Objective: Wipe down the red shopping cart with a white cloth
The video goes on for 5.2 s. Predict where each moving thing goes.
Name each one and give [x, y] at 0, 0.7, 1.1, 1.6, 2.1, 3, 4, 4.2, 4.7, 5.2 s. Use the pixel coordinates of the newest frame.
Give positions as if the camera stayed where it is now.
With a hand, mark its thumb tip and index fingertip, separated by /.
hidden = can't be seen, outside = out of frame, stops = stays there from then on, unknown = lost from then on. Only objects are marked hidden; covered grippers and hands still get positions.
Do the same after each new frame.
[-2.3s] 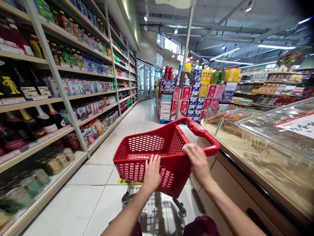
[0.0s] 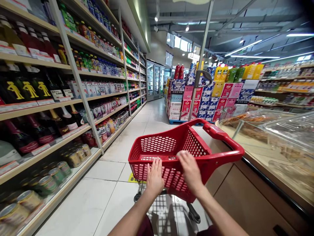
white cloth: [182, 155] [163, 161] [167, 163] [162, 166] [154, 165] [144, 160] [165, 158] [179, 160] [177, 161] [166, 158]
left hand: [158, 178]/[161, 160] [160, 159]/[163, 155] [166, 166]/[169, 161] [161, 168]/[161, 159] [155, 166]/[157, 160] [142, 163]/[146, 155] [164, 161]/[170, 152] [183, 164]/[191, 156] [174, 162]/[180, 155] [166, 161]/[170, 152]
right hand: [189, 164]/[181, 153] [189, 166]/[183, 155] [191, 167]/[184, 158] [191, 169]/[185, 160] [191, 171]/[184, 161] [193, 168]/[188, 160] [213, 159]/[209, 153] [215, 161]/[211, 153] [213, 164]/[208, 155] [213, 163]/[209, 156]

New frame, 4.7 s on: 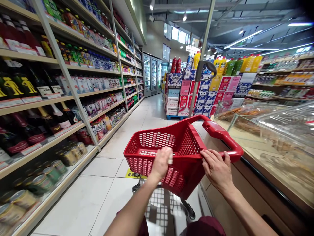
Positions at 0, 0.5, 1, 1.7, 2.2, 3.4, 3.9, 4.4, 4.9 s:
white cloth: [169, 158] [159, 155] [155, 154] [166, 156] [151, 155] [146, 155] [137, 155] [135, 155] [176, 158]
left hand: [166, 159]/[173, 151] [159, 158]/[163, 149] [155, 156]/[157, 148] [163, 162]/[170, 155] [149, 158]/[154, 151] [145, 158]/[149, 150] [138, 156]/[141, 148] [136, 156]/[139, 149] [177, 155]/[182, 148]
right hand: [204, 160]/[200, 151] [204, 159]/[201, 152] [203, 160]/[199, 152] [187, 161]/[184, 154] [188, 164]/[183, 155] [188, 165]/[183, 155] [188, 166]/[183, 156] [188, 166]/[184, 157] [175, 164]/[176, 151]

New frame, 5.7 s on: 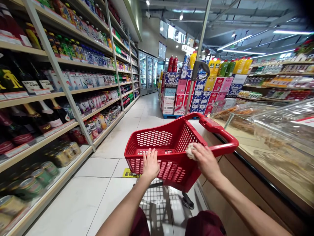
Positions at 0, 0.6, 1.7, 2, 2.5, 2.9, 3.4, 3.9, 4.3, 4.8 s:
red shopping cart: [173, 153] [179, 154] [179, 152] [179, 152] [179, 152] [180, 152] [184, 153] [185, 153] [185, 153] [182, 150]
white cloth: [191, 151] [191, 147] [212, 146] [216, 154] [208, 146] [197, 153] [203, 149] [185, 152] hidden hidden
left hand: [157, 164]/[157, 151] [163, 167]/[161, 155] [163, 166]/[164, 152] [163, 167]/[163, 152] [163, 166]/[163, 152] [163, 168]/[165, 153] [164, 173]/[165, 157] [155, 170]/[154, 155] [155, 171]/[154, 156] [155, 173]/[158, 159]
right hand: [200, 158]/[192, 152] [189, 155]/[182, 148] [224, 156]/[213, 146] [214, 156]/[204, 147] [217, 156]/[207, 146] [199, 159]/[190, 148] [200, 157]/[195, 146] [186, 158]/[180, 148] [194, 158]/[189, 148] [189, 157]/[181, 148]

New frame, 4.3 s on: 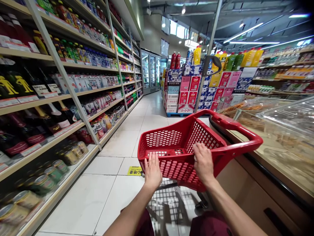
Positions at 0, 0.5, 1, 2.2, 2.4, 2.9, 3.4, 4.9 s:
red shopping cart: [187, 151] [184, 148] [176, 154] [178, 151] [176, 151] [176, 153] [176, 150] [174, 151]
white cloth: hidden hidden hidden [185, 176] [177, 177] [186, 193] [203, 177] [173, 176]
left hand: [157, 170]/[156, 154] [157, 171]/[160, 158] [159, 191]/[164, 171] [167, 181]/[175, 173] [164, 178]/[171, 175] [167, 177]/[172, 173] [169, 184]/[176, 174] [159, 186]/[163, 166]
right hand: [197, 156]/[191, 146] [191, 155]/[183, 146] [184, 161]/[176, 155] [191, 186]/[186, 174] [180, 194]/[171, 185] [190, 199]/[181, 192] [205, 195]/[198, 185] [176, 193]/[168, 185]

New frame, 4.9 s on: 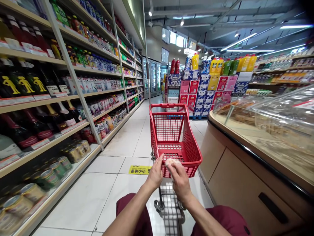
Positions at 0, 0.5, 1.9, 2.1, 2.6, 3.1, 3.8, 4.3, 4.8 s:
white cloth: [172, 163] [183, 179] [197, 165] [182, 161] [182, 161] [199, 158] [197, 159] [181, 161] [200, 160]
left hand: [159, 173]/[163, 156] [168, 171]/[175, 161] [162, 173]/[168, 161] [162, 173]/[168, 161] [160, 174]/[166, 162] [166, 177]/[169, 162] stops
right hand: [175, 179]/[167, 171] [187, 182]/[178, 175] [190, 171]/[184, 159] [186, 167]/[181, 157] [188, 167]/[183, 165] [196, 167]/[190, 156] [198, 170]/[192, 159] [191, 170]/[182, 161] [199, 172]/[193, 159]

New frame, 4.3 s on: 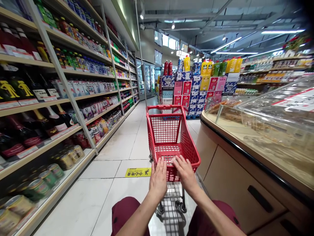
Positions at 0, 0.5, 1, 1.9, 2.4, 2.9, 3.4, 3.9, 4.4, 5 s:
white cloth: [175, 161] [193, 158] [188, 160] [175, 160] [194, 159] [194, 161] [176, 160] [189, 158] [192, 159] [185, 158]
left hand: [162, 177]/[166, 161] [160, 179]/[165, 162] [162, 178]/[166, 162] [165, 179]/[168, 163] [166, 179]/[170, 163] [169, 182]/[172, 164] [167, 180]/[169, 164] [166, 182]/[168, 164] [166, 182]/[168, 165] [167, 180]/[169, 163]
right hand: [185, 169]/[177, 160] [192, 170]/[187, 158] [190, 171]/[185, 158] [181, 173]/[175, 164] [193, 171]/[188, 159] [194, 172]/[190, 161] [183, 174]/[177, 164] [189, 169]/[184, 158] [191, 170]/[187, 158] [189, 170]/[183, 159]

